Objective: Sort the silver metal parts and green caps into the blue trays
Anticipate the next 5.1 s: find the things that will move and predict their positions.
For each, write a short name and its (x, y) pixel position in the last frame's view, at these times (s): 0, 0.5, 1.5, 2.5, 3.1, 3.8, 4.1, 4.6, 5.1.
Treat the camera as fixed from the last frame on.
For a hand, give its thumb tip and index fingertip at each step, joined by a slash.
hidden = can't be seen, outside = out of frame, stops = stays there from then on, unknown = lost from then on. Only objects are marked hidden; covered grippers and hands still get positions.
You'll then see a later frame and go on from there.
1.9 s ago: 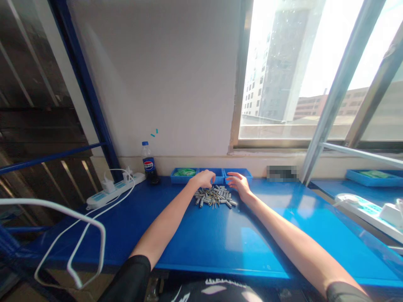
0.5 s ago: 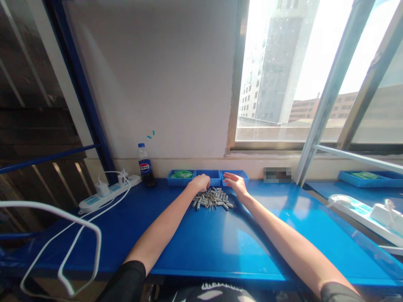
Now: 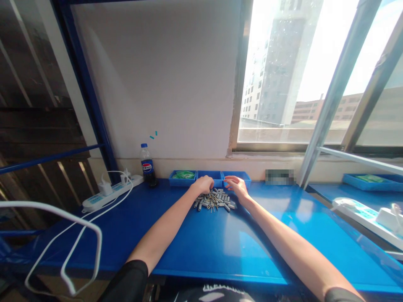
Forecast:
small silver screw: (211, 189) (219, 180) (228, 179) hidden hidden hidden hidden hidden hidden
left hand: (205, 193)/(211, 191) (216, 184)/(219, 180) (213, 187)/(217, 186) (217, 180)/(219, 177) (220, 182)/(222, 178) (210, 193)/(216, 192) (210, 193)/(215, 191) (211, 194)/(215, 191) (211, 190)/(214, 189)

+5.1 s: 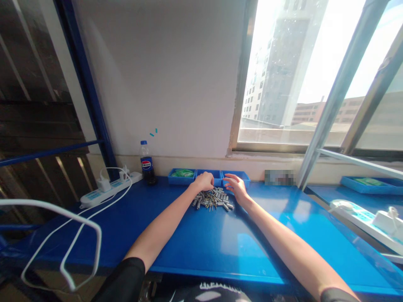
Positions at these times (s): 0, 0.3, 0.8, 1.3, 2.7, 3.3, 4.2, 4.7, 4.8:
small silver screw: (212, 186) (212, 183) (220, 178) hidden hidden hidden hidden hidden hidden
left hand: (210, 189)/(213, 188) (211, 185)/(213, 184) (218, 180)/(218, 178) (208, 190)/(211, 188) (220, 178)/(219, 177) (208, 187)/(211, 185) (204, 193)/(210, 191) (199, 191)/(207, 192) (199, 192)/(207, 192)

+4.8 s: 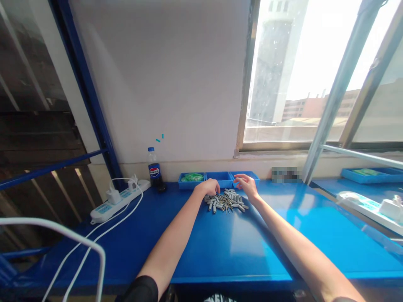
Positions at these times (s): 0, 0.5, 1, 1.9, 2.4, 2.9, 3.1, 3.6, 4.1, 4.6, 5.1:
small silver screw: hidden hidden hidden (222, 187) (236, 175) hidden hidden hidden hidden hidden hidden
left hand: (213, 195)/(220, 195) (209, 195)/(216, 194) (207, 195)/(213, 195) (224, 189)/(223, 183) (211, 193)/(217, 195) (207, 194)/(216, 193) (209, 194)/(217, 191) (219, 190)/(224, 178) (218, 190)/(222, 185) (205, 193)/(211, 193) (219, 190)/(222, 183)
right hand: (237, 180)/(235, 178) (236, 181)/(234, 180) (229, 184)/(227, 184) (225, 187)/(222, 185) (235, 177)/(235, 175) (236, 178)/(236, 176) (236, 179)/(236, 177) (226, 187)/(224, 184) (224, 188)/(222, 187) (236, 180)/(236, 175) (231, 183)/(229, 182)

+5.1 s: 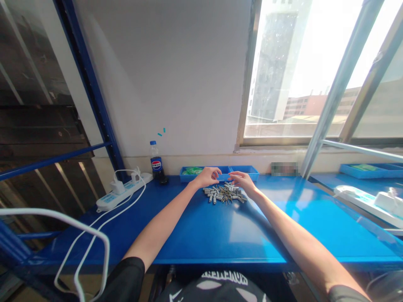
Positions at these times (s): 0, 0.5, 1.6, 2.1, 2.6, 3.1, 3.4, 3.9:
small silver screw: hidden hidden hidden hidden hidden (225, 176) (228, 176) (232, 172)
left hand: (218, 183)/(221, 176) (223, 183)/(224, 176) (216, 187)/(218, 187) (215, 187)/(219, 186) (215, 187)/(219, 185) (224, 179)/(225, 177) (230, 178)/(227, 176) (225, 182)/(223, 180)

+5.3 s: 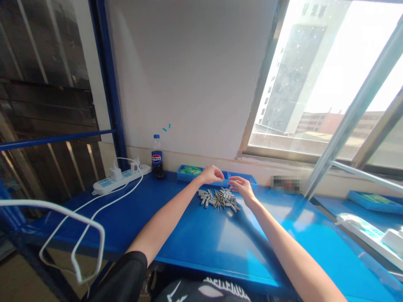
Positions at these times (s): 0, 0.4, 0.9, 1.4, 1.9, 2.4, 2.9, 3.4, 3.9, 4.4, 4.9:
small silver screw: hidden hidden hidden hidden (216, 184) (225, 180) hidden hidden hidden hidden hidden
left hand: (223, 182)/(224, 180) (226, 181)/(227, 176) (216, 194)/(221, 192) (212, 192)/(220, 193) (214, 186)/(218, 185) (221, 182)/(223, 180) (210, 190)/(216, 190) (207, 189)/(214, 190) (207, 191)/(212, 189) (209, 191)/(213, 190) (211, 197)/(214, 191)

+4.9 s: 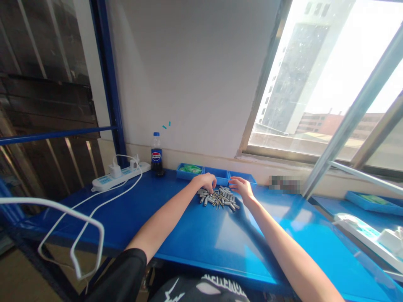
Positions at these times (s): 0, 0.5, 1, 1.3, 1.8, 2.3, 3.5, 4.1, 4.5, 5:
small silver screw: hidden hidden hidden hidden hidden hidden hidden (207, 190) (219, 182) (221, 183)
left hand: (210, 195)/(214, 190) (210, 191)/(215, 187) (218, 182)/(220, 178) (222, 179)/(223, 174) (223, 182)/(226, 172) (197, 193)/(204, 188) (199, 193)/(204, 185) (203, 193)/(206, 190) (217, 184)/(219, 179) (219, 186)/(218, 180)
right hand: (233, 180)/(230, 179) (232, 180)/(230, 179) (228, 182)/(226, 181) (225, 180)/(224, 180) (225, 179)/(224, 177) (226, 179)/(225, 176) (227, 180)/(226, 179) (226, 180)/(225, 180) (224, 180)/(222, 181) (222, 181)/(221, 180)

